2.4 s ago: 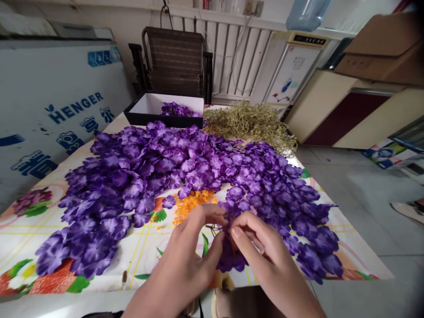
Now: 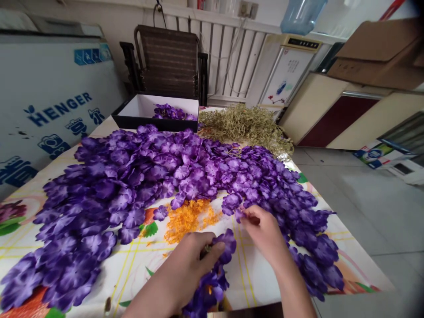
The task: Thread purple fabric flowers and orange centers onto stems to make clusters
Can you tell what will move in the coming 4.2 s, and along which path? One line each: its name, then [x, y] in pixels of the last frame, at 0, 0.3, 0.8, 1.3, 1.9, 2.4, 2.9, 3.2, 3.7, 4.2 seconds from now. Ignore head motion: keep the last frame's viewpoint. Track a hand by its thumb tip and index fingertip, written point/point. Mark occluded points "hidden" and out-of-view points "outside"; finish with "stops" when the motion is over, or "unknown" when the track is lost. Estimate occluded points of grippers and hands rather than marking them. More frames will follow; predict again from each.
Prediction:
purple flower cluster on green stem: [208, 290] [208, 282] [210, 292] [205, 291] [199, 279] [195, 280] [196, 280] [173, 242] [165, 237] [177, 251]
purple fabric flower: [226, 244] [221, 230] [229, 246] [225, 245] [216, 231] [211, 230] [210, 230] [178, 200] [164, 196] [177, 208]
small purple fabric flower: [242, 215] [242, 216] [230, 242] hidden hidden hidden hidden hidden hidden hidden
left hand: [224, 242]/[224, 257] [219, 235]/[221, 241] [223, 247]/[229, 247] [228, 241]/[233, 257] [221, 232]/[218, 255] [218, 234]/[216, 255] [221, 235]/[216, 258] [184, 206]/[181, 220] [172, 200]/[165, 210] [188, 210]/[180, 234]
right hand: [241, 217]/[243, 220] [245, 218]/[247, 221] [234, 237]/[233, 243] [239, 229]/[228, 241] [226, 227]/[223, 215] [222, 224]/[219, 212] [221, 226]/[218, 213] [231, 211]/[227, 198] [226, 217]/[217, 216] [219, 212]/[218, 214]

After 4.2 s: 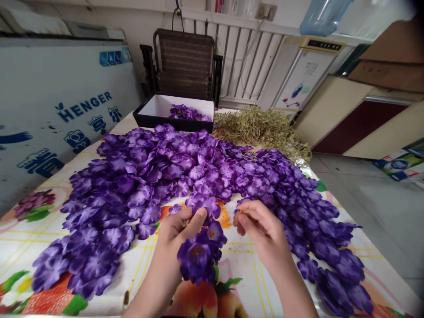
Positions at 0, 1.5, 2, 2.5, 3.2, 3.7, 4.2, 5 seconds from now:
purple flower cluster on green stem: [200, 250] hidden hidden [215, 248] [235, 285] [220, 285] [215, 280] [220, 270]
purple fabric flower: [203, 207] hidden hidden [219, 216] [238, 231] [236, 236] [225, 230] [224, 233]
orange flower center: [239, 213] hidden hidden [241, 216] [246, 234] hidden hidden hidden

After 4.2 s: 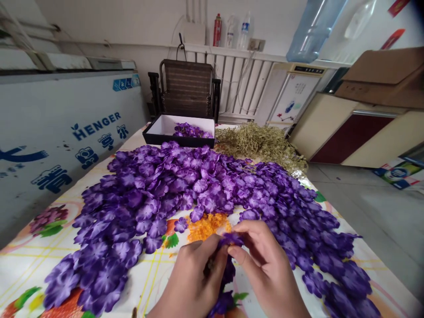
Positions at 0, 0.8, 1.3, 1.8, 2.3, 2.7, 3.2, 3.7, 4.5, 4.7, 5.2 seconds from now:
purple flower cluster on green stem: [224, 287] [228, 278] [231, 273] [232, 283] [235, 271] [241, 254] [242, 251] [240, 251] [242, 260] [244, 257] [228, 242]
purple fabric flower: [231, 239] [230, 241] [235, 244] [238, 240] [256, 233] [257, 253] [253, 262] [249, 262] hidden hidden hidden
left hand: [225, 248]/[224, 270] [231, 244]/[235, 256] [231, 245]/[238, 248] [232, 251]/[238, 246] [235, 255]/[242, 253] [228, 250]/[239, 260] [229, 252]/[241, 261] [221, 260]/[239, 267] [238, 252]/[248, 261] [230, 238]/[241, 238] [222, 221]/[218, 237]
right hand: [233, 243]/[230, 233] [243, 243]/[232, 250] [247, 241]/[244, 255] [240, 238]/[237, 245] [254, 233]/[251, 230] [253, 248]/[256, 258] [250, 255]/[251, 265] [241, 251]/[246, 267] [244, 244]/[245, 253] [249, 237]/[249, 248] [236, 235]/[236, 248]

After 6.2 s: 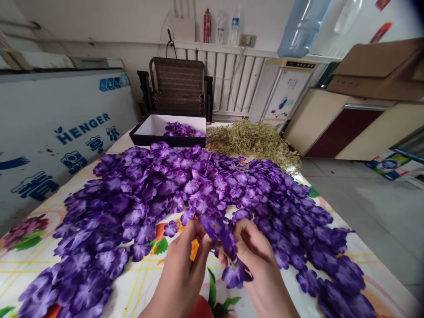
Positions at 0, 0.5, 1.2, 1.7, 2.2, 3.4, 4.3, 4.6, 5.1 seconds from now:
purple flower cluster on green stem: [225, 245] [205, 220] [201, 240] [225, 237] [228, 252] [226, 228] [162, 131] stops
left hand: [210, 234]/[212, 248] [207, 226]/[205, 218] [203, 245]/[199, 232] [199, 236]/[210, 237] [212, 234]/[215, 232] [212, 244]/[219, 245] [193, 180]/[189, 184] [179, 209]/[179, 216] [153, 238]/[158, 239]
right hand: [234, 230]/[236, 241] [264, 236]/[249, 214] [209, 242]/[209, 227] [226, 235]/[224, 223] [228, 240]/[221, 227] unknown

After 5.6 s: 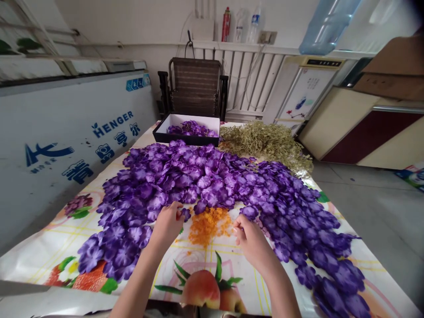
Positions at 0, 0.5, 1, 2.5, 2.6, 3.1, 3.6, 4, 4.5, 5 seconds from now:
small purple fabric flower: [185, 214] [203, 214] [213, 218] [223, 218] [227, 218] [234, 220] [226, 218] [221, 227] stops
orange flower center: [233, 227] [227, 221] [235, 217] hidden hidden hidden hidden hidden hidden hidden
large purple fabric flower: hidden hidden hidden hidden hidden hidden [151, 205] [194, 206] [217, 217] [218, 222]
left hand: [187, 209]/[184, 208] [201, 212]/[201, 214] [215, 212]/[213, 219] [228, 221]/[231, 223] [227, 223]/[232, 224] [158, 206]/[162, 202] [153, 205]/[155, 202] [188, 206]/[187, 208] [213, 221]/[218, 219] [215, 222]/[222, 223]
right hand: [239, 229]/[235, 232] [229, 221]/[231, 224] [239, 217]/[237, 217] [230, 222]/[227, 225] [231, 224]/[229, 227] [232, 219]/[229, 220] [226, 217]/[223, 216] [219, 226]/[220, 227] [226, 226]/[221, 236] [229, 229]/[224, 236]

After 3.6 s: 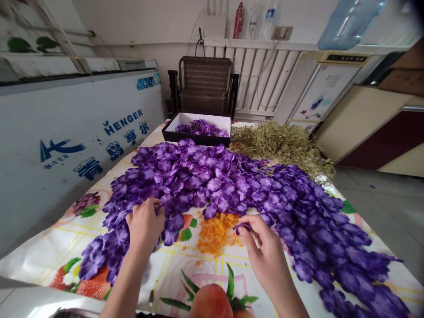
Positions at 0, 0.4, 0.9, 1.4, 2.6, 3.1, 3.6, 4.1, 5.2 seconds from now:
small purple fabric flower: [242, 227] [237, 238] [233, 238] [236, 239] [242, 241] [270, 283] stops
large purple fabric flower: [159, 207] [207, 212] [233, 226] [234, 232] [242, 238] [270, 287] stops
small purple fabric flower: hidden hidden hidden hidden hidden [274, 221] [277, 220] [242, 230] [216, 217]
left hand: [161, 206]/[163, 203] [199, 211]/[197, 213] [228, 230]/[233, 229] [231, 232]/[238, 232] [236, 240]/[243, 239] [225, 219]/[226, 217] [225, 221]/[226, 220] [244, 235]/[241, 245] [218, 211]/[217, 222]
right hand: [241, 225]/[238, 224] [234, 236]/[237, 239] [242, 238]/[238, 249] [246, 240]/[243, 250] [249, 244]/[245, 238] [272, 234]/[266, 230] [269, 214]/[266, 218] [244, 230]/[254, 245] [249, 233]/[248, 237]

